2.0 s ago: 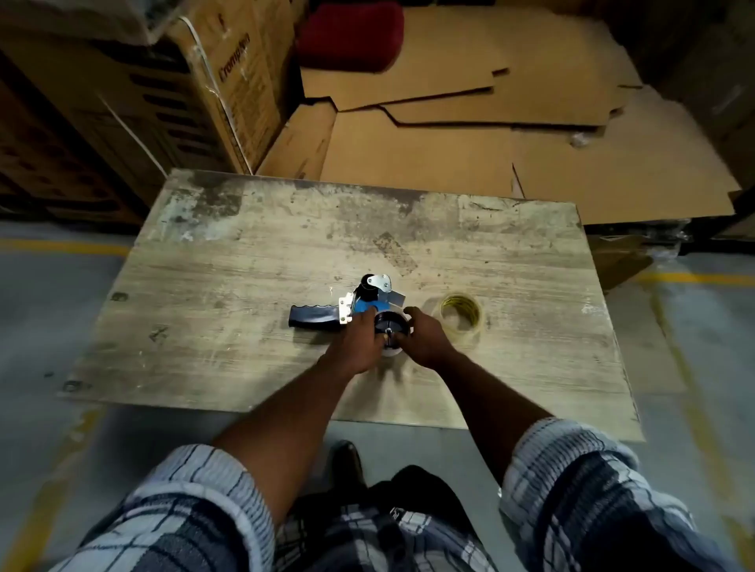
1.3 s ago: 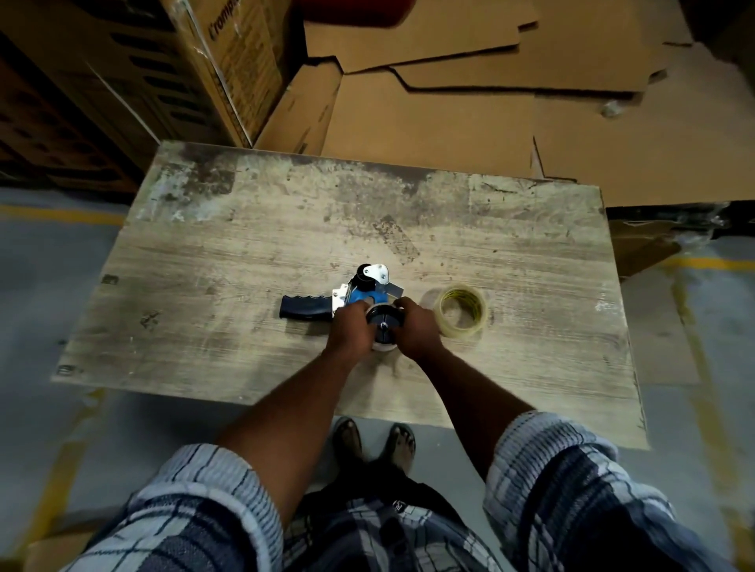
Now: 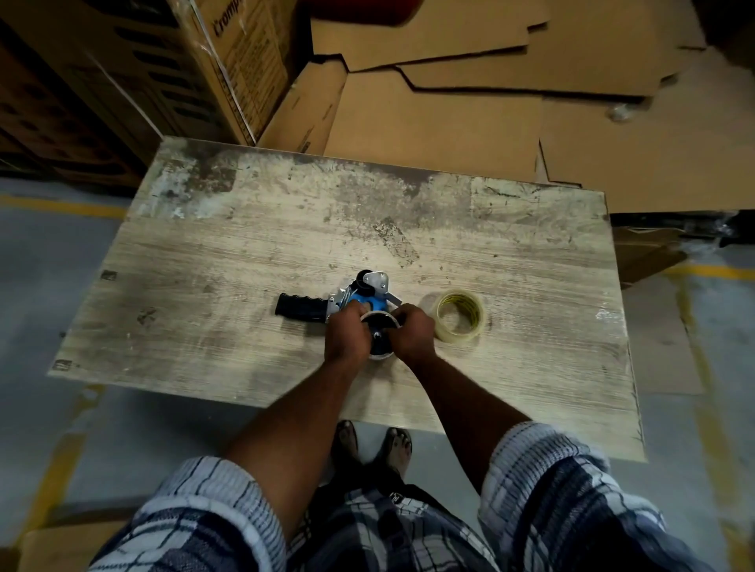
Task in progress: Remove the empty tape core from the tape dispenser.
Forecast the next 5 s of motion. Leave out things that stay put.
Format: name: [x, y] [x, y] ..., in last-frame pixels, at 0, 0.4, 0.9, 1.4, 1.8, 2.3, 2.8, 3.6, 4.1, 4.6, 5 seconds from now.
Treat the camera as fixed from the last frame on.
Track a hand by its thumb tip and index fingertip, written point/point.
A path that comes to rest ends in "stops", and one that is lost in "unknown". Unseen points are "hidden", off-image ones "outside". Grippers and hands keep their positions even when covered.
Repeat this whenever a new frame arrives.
left hand: [360, 323]/[367, 318] [372, 321]/[369, 303] [369, 335]/[369, 307] [382, 373]/[378, 316] [379, 370]/[367, 322] [375, 341]/[373, 320] [373, 331]/[369, 325] [367, 338]/[362, 327] [367, 334]/[362, 319] [363, 332]/[359, 324] [364, 328]/[357, 322]
right hand: [388, 330]/[390, 325] [385, 325]/[389, 318] [367, 364]/[377, 315] [370, 361]/[381, 321] [372, 362]/[384, 318] [379, 359]/[385, 318] [377, 337]/[388, 319] [374, 340]/[390, 327] [375, 340]/[384, 332] [384, 340]/[387, 338] [387, 336]/[394, 341]

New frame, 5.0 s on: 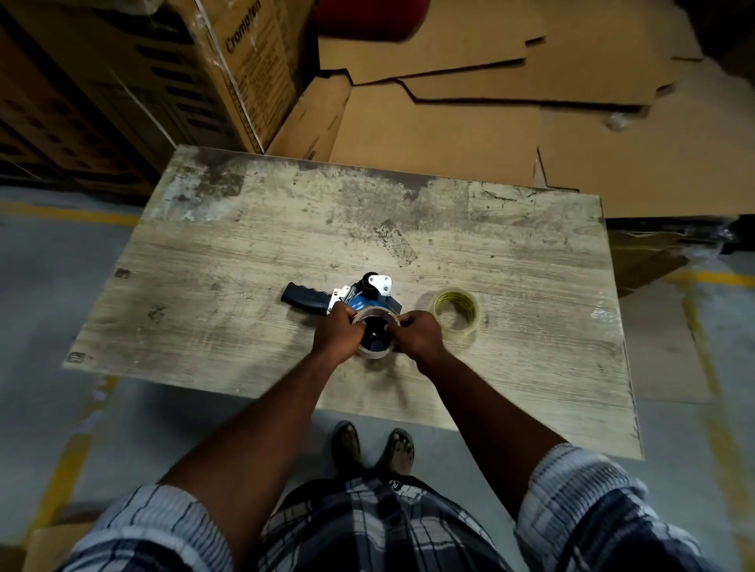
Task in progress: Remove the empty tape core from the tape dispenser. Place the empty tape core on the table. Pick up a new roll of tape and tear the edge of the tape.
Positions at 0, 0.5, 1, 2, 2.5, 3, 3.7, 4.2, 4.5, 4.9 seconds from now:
empty tape core: [375, 331] [379, 339] [393, 343] [503, 362] [535, 348] stops
left hand: [362, 323]/[355, 318] [364, 325]/[365, 323] [386, 335]/[378, 334] [480, 358]/[487, 339] [512, 363]/[518, 333] [473, 357]/[479, 333] [363, 340]/[361, 313] [372, 342]/[379, 313] [389, 328]/[394, 308] [426, 364]/[430, 344]
right hand: [384, 331]/[390, 335] [393, 331]/[388, 329] [405, 335]/[412, 343] [525, 355]/[526, 356] [559, 355]/[558, 345] [520, 336]/[521, 317] [373, 346]/[382, 322] [390, 344]/[394, 322] [429, 327]/[434, 313] [435, 338]/[441, 338]

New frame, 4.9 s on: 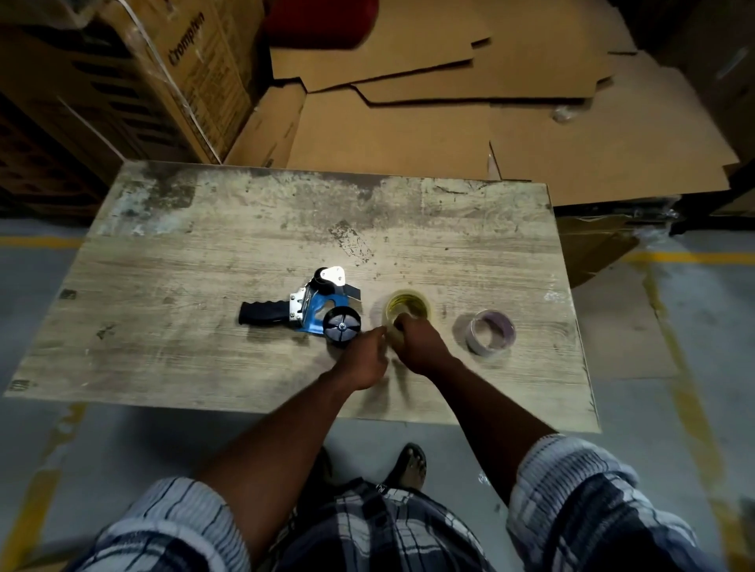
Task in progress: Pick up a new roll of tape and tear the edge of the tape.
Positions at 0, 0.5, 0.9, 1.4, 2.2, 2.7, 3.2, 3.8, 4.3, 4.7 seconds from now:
roll of clear tape with yellow core: [407, 313] [394, 310] [386, 299] [386, 286] [369, 293] [377, 288] [373, 283] [377, 291] [369, 280] [368, 292]
left hand: [384, 359]/[389, 339] [393, 326]/[386, 304] [382, 311]/[378, 287] [374, 301]/[375, 280] [356, 309]/[363, 278] [363, 307]/[371, 283] [362, 295]/[375, 276] [363, 308]/[372, 274] [355, 292]/[368, 266] [353, 299]/[364, 269]
right hand: [392, 332]/[399, 332] [396, 311]/[397, 311] [391, 319]/[388, 298] [389, 310]/[385, 281] [373, 305]/[374, 284] [377, 272]/[395, 266] [373, 299]/[381, 277] [379, 282]/[378, 274] [369, 304]/[371, 282] [369, 297]/[370, 279]

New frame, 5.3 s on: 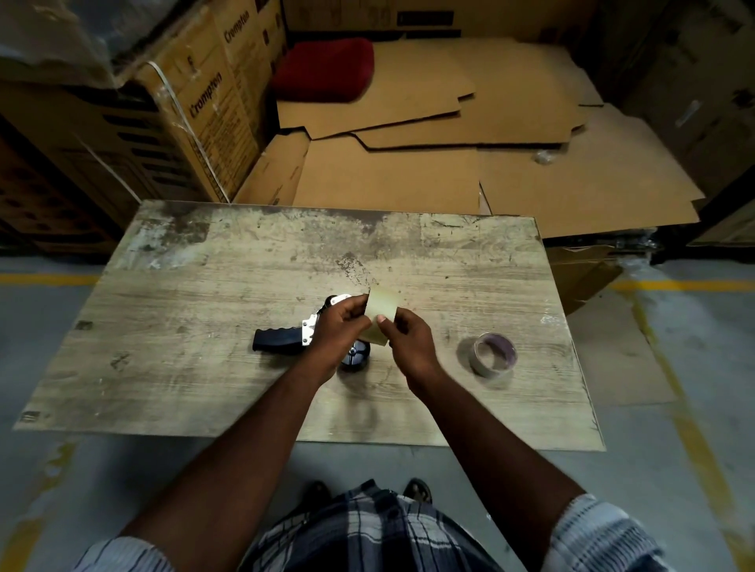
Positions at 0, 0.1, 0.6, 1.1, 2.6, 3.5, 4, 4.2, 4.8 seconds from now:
roll of clear tape with yellow core: [380, 315] [381, 313] [389, 314] [382, 312] [374, 331] [377, 340] [378, 336] stops
left hand: [370, 321]/[375, 299] [372, 321]/[374, 298] [371, 324]/[379, 289] [387, 316]/[370, 299] [369, 333]/[372, 314] [376, 329]/[373, 324] [376, 341]/[378, 320] [374, 342]/[378, 320] [381, 336]/[379, 320]
right hand: [381, 318]/[380, 311] [375, 329]/[381, 312] [386, 321]/[403, 311] [402, 313]/[392, 311] [377, 340]/[390, 319] [385, 338]/[386, 337] [388, 339]/[388, 334] [388, 343]/[378, 330] [387, 327]/[382, 321]

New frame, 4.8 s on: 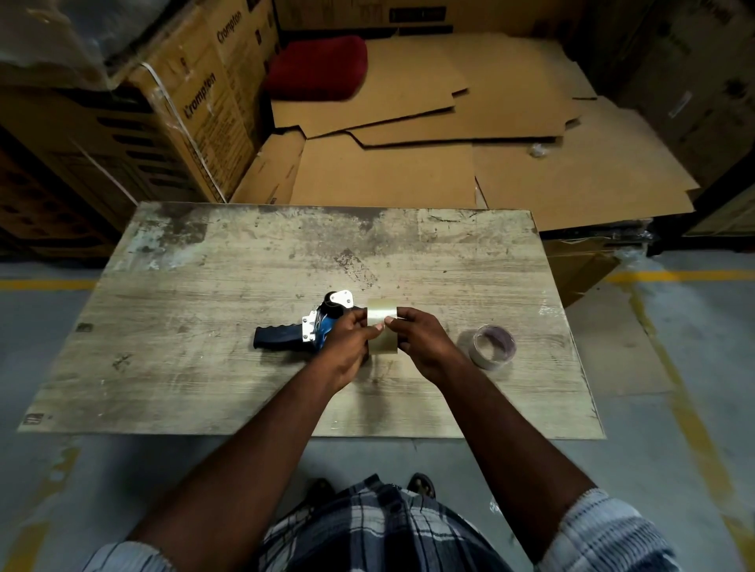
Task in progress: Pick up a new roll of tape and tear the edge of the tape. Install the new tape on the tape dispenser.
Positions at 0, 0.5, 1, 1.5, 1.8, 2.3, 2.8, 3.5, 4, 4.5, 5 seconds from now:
roll of clear tape with yellow core: [382, 328] [397, 314] [401, 309] [394, 322] [396, 326] [377, 309] [376, 314] [367, 336] [363, 336] [359, 332] [354, 335]
left hand: [381, 330]/[379, 314] [378, 322]/[368, 318] [380, 315]/[383, 322] [376, 328]/[374, 329] [375, 341]/[371, 340] [353, 327]/[374, 346] [358, 339]/[363, 339] [325, 351]/[329, 350] [322, 359]/[328, 344] [323, 364]/[321, 343] [333, 354]/[320, 339]
right hand: [387, 321]/[381, 315] [384, 329]/[390, 315] [384, 323]/[395, 314] [395, 316]/[393, 325] [389, 332]/[391, 333] [365, 325]/[382, 317] [360, 331]/[370, 330] [364, 349]/[371, 344] [363, 352]/[371, 333] [356, 344]/[370, 331] [350, 342]/[354, 342]

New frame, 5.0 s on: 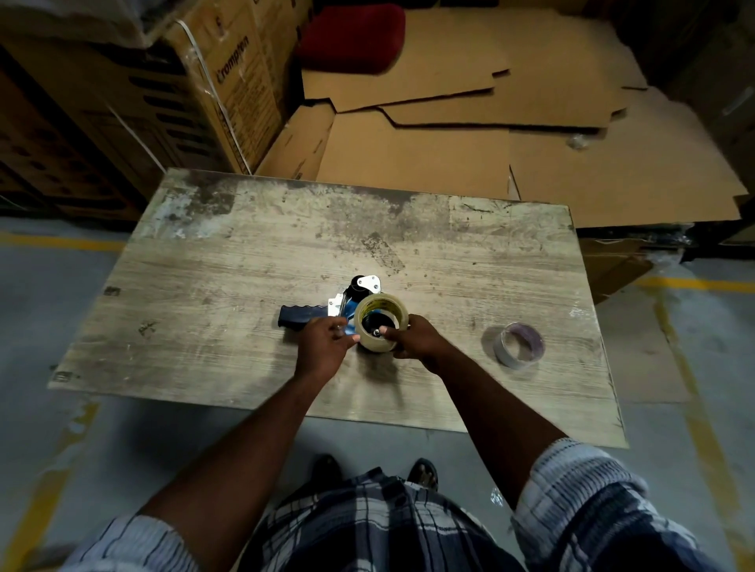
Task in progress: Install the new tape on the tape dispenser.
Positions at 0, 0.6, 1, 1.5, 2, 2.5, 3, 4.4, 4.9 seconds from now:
roll of clear tape with yellow core: [381, 322] [375, 325] [371, 331] [374, 333] [373, 338] [372, 338] [371, 339] [376, 344] [377, 345]
left hand: [359, 340]/[346, 323] [360, 340]/[344, 321] [358, 344]/[341, 328] [364, 345]/[348, 327] [360, 351]/[347, 334] [363, 352]/[346, 336] [344, 342]/[347, 335] [332, 318]/[342, 308] [343, 306]/[352, 300]
right hand: [377, 329]/[380, 329] [367, 339]/[379, 340] [367, 352]/[379, 348] [386, 329]/[385, 343] [379, 337]/[384, 355] [384, 335]/[393, 341] [352, 365]/[365, 313] [372, 365]/[365, 321] [373, 367]/[367, 321]

